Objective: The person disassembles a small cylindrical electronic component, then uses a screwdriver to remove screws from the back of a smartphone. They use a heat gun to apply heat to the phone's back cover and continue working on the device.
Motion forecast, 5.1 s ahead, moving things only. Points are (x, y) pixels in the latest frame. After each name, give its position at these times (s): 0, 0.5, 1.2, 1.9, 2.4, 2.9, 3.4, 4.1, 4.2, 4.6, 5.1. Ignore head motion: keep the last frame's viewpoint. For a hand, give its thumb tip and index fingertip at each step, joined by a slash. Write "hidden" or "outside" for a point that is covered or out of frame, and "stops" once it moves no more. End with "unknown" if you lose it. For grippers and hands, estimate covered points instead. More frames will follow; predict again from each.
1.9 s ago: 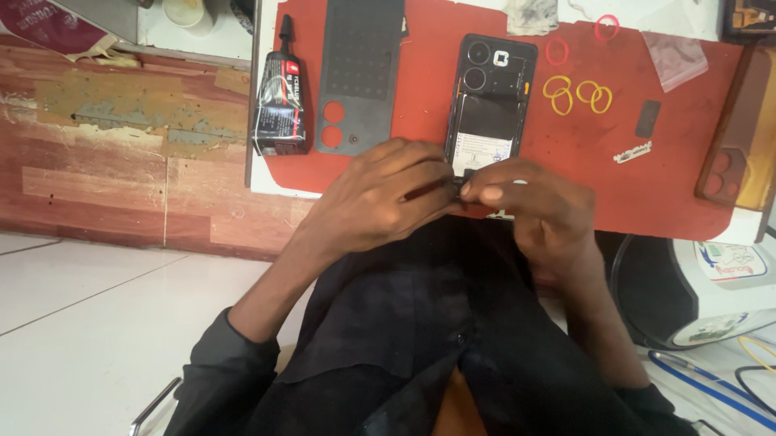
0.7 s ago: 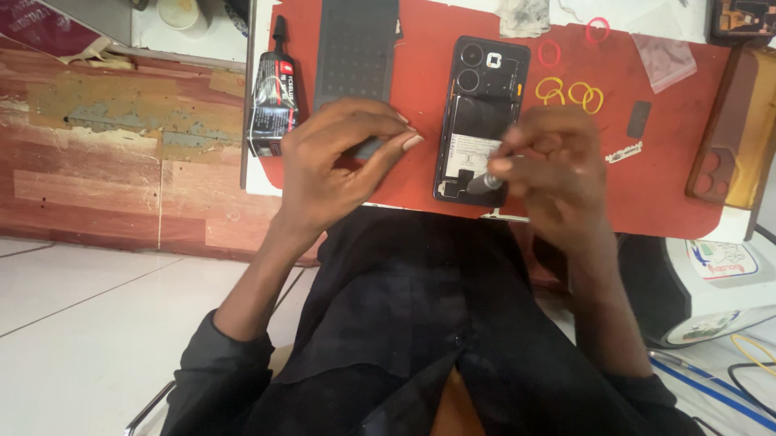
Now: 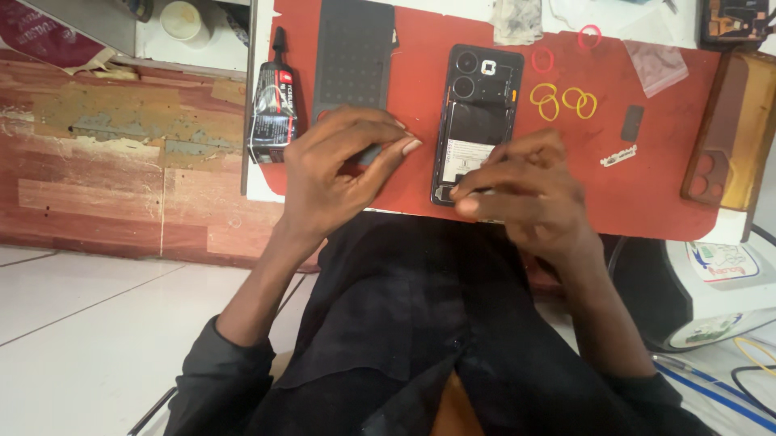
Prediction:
silver precision screwdriver: (460, 193) (515, 131) (468, 77) (542, 157) (542, 160) (539, 161) (500, 199) (498, 202) (500, 201) (499, 201) hidden
left hand: (410, 142)/(402, 135) (351, 109)/(366, 93) (389, 143)/(391, 102) (411, 162)/(437, 136) (455, 217)/(468, 181) (467, 224)/(475, 202) (459, 219)/(464, 186) stops
right hand: (482, 181)/(457, 197) (494, 145)/(542, 81) (455, 90)/(521, 16) (529, 171)/(582, 104) (525, 179)/(579, 109) (519, 178)/(583, 106) (502, 213)/(510, 191) (519, 195)/(515, 181) (512, 196)/(517, 181) (506, 194)/(503, 183) (509, 204)/(494, 191)

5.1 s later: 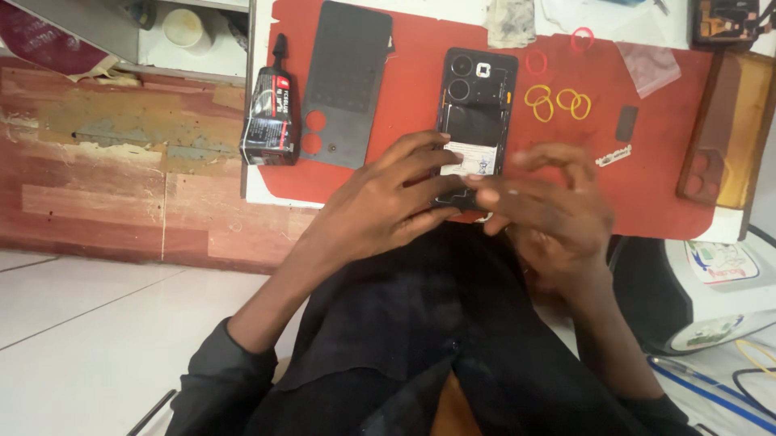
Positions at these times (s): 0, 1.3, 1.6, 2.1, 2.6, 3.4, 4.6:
silver precision screwdriver: hidden (411, 89) (412, 86) (464, 125) (479, 153) (473, 164) hidden
left hand: (450, 217)/(458, 182) (345, 115)/(344, 101) (347, 116)/(343, 102) (397, 179)/(393, 148) (415, 207)/(423, 177) (416, 202)/(424, 178) (421, 202)/(426, 178)
right hand: (502, 203)/(485, 189) (413, 104)/(451, 35) (414, 99)/(451, 29) (455, 140)/(510, 59) (468, 165)/(520, 91) (469, 175)/(510, 108) (445, 206)/(417, 192)

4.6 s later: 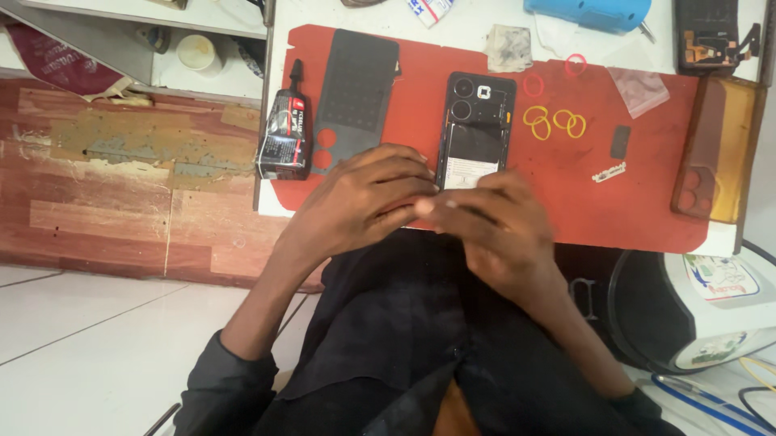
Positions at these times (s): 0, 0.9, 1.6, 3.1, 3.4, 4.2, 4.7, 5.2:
black and red glue tube: (286, 136) (281, 124) (478, 121) (468, 166) (504, 183) (591, 151) (572, 160) (564, 168)
dark gray phone back cover: (355, 101) (355, 101) (355, 101) (355, 101) (355, 101) (355, 101) (353, 94) (412, 180)
small black glue cap: (297, 70) (301, 67) (479, 22) (413, 110) (444, 159) (434, 135) (426, 139) (426, 139)
left hand: (423, 213)/(428, 190) (295, 170)/(285, 116) (486, 186)/(458, 83) (447, 183)/(416, 91) (466, 179)/(469, 148) (417, 129)/(393, 91) (381, 124)/(351, 76) (386, 140)/(448, 63)
right hand: (446, 216)/(422, 202) (636, 138)/(697, 86) (532, 205)/(541, 191) (525, 185)/(507, 167) (526, 178)/(522, 164) (606, 166)/(604, 140) (595, 166)/(593, 130) (567, 191)/(576, 131)

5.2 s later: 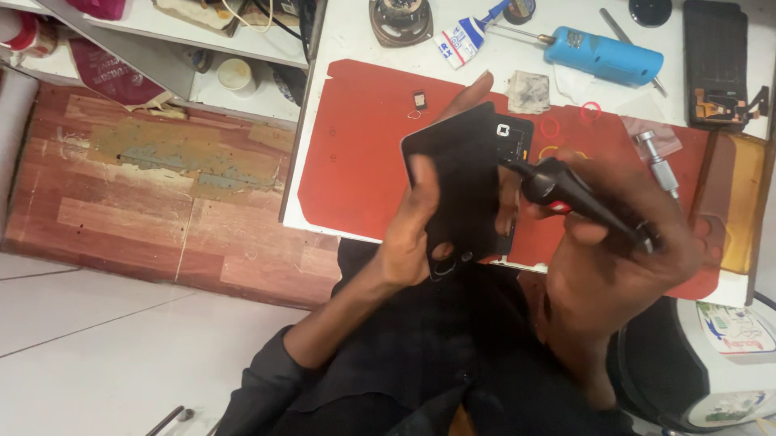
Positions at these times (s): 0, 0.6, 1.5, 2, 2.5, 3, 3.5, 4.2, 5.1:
black and red glue tube: (577, 199) (537, 224) (545, 219) (540, 229) (565, 207) (565, 216) (578, 189) (582, 188) (620, 169)
dark gray phone back cover: (456, 189) (477, 207) (478, 210) (480, 210) (480, 211) (485, 212) (483, 214) (483, 216) (502, 208)
left hand: (419, 162)/(476, 100) (428, 234)/(433, 184) (428, 208)/(496, 133) (427, 220)/(499, 127) (431, 218)/(505, 114) (428, 223)/(506, 115) (423, 221)/(505, 115) (424, 225)/(502, 123) (476, 304)/(433, 122)
right hand: (579, 218)/(590, 167) (533, 223)/(550, 188) (541, 220)/(558, 190) (545, 227)/(562, 192) (558, 196)/(573, 177) (566, 197)/(579, 175) (578, 175)/(588, 165) (586, 177)/(598, 162) (641, 192)/(629, 156)

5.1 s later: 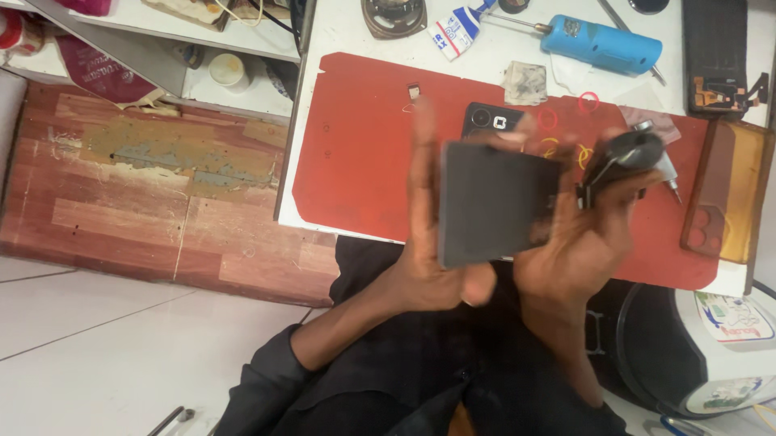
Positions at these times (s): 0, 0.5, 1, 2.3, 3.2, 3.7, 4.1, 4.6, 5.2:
black and red glue tube: (623, 160) (622, 153) (496, 237) (500, 226) (506, 224) (517, 214) (524, 214) (526, 208) (534, 200)
dark gray phone back cover: (503, 202) (507, 228) (485, 182) (482, 183) (479, 186) (479, 186) (481, 188) stops
left hand: (478, 300)/(431, 116) (483, 170)/(558, 139) (465, 145)/(527, 101) (470, 147)/(527, 97) (468, 140)/(524, 101) (460, 132)/(522, 101) (461, 128)/(527, 108) (456, 132)/(521, 110) (454, 133)/(522, 109)
right hand: (645, 183)/(633, 146) (640, 173)/(634, 146) (502, 216)/(494, 202) (521, 218)/(499, 191) (504, 201)/(508, 188) (512, 194)/(515, 183) (527, 192)/(523, 180) (532, 188)/(525, 177) (548, 186)/(537, 173)

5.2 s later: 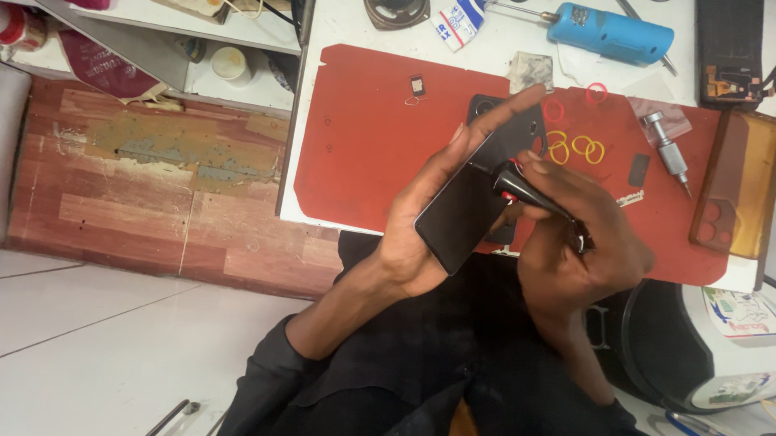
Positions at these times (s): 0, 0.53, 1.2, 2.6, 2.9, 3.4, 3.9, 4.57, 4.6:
black and red glue tube: (535, 197) (541, 194) (543, 195) (547, 196) (543, 198) (565, 178) (565, 178) (577, 166) (579, 164)
dark gray phone back cover: (479, 189) (479, 190) (481, 193) (483, 191) (482, 191) (486, 194) (486, 195) (492, 200) (493, 200)
left hand: (453, 128)/(523, 104) (453, 129)/(527, 109) (455, 132)/(526, 110) (456, 135)/(515, 98) (455, 140)/(512, 102) (459, 139)/(517, 100) (461, 142)/(512, 93) (472, 159)/(522, 131) (472, 160)/(522, 131)
right hand: (550, 183)/(539, 170) (554, 182)/(546, 168) (563, 173)/(553, 155) (566, 179)/(552, 164) (564, 187)/(546, 165) (575, 158)/(574, 143) (582, 163)/(574, 145) (588, 150)/(586, 130) (590, 151)/(588, 131)

